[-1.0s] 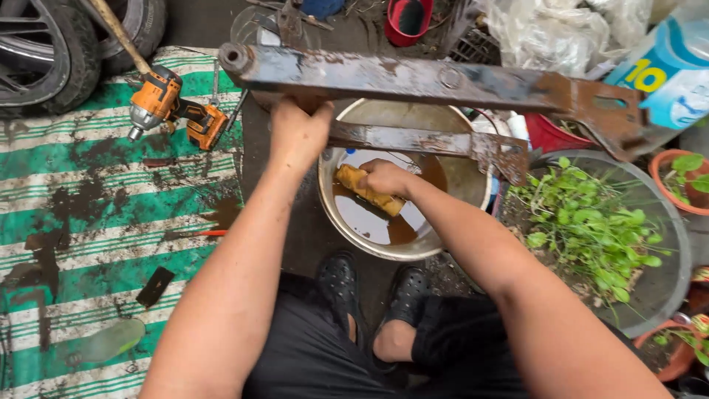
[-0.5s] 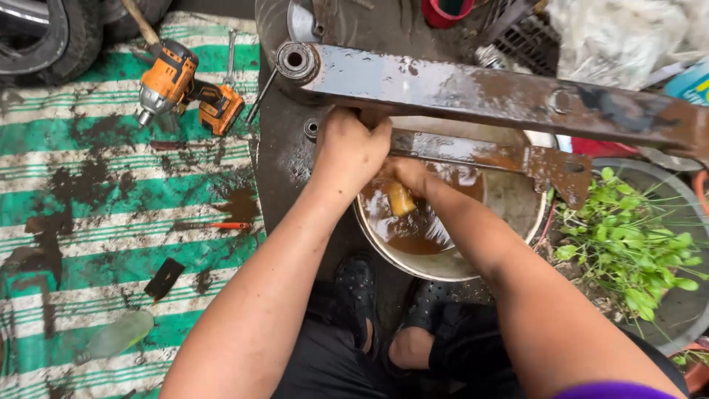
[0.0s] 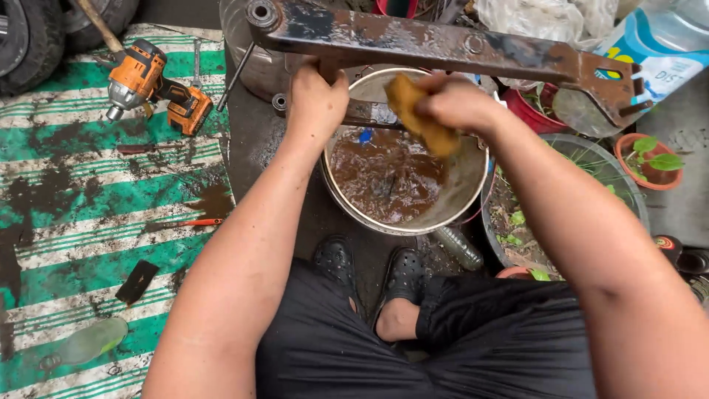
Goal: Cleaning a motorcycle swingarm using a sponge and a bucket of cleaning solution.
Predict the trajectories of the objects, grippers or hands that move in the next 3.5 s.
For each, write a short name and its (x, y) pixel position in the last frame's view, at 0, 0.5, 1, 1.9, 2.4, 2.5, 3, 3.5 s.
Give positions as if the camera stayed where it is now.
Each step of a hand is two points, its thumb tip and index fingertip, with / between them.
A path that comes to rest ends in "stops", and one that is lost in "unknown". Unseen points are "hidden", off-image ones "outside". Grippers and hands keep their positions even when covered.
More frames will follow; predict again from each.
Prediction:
rusty metal motorcycle swingarm: (445, 44) (437, 39) (427, 55) (420, 40) (416, 50) (418, 47) (433, 47) (423, 50)
yellow sponge: (420, 116) (530, 154) (360, 179) (500, 133) (604, 123) (644, 104) (665, 76) (604, 93)
left hand: (340, 72)/(336, 74) (335, 71)/(329, 68) (329, 79)/(320, 75) (327, 64)/(319, 63) (338, 80)/(311, 72) (343, 82)/(303, 70) (581, 35)/(538, 39) (554, 70)/(555, 33)
right hand: (420, 113)/(404, 107) (515, 122)/(509, 124) (355, 171)/(355, 172) (508, 124)/(492, 125) (620, 107)/(617, 97) (660, 97)/(659, 71) (661, 53)/(686, 31) (586, 71)/(611, 63)

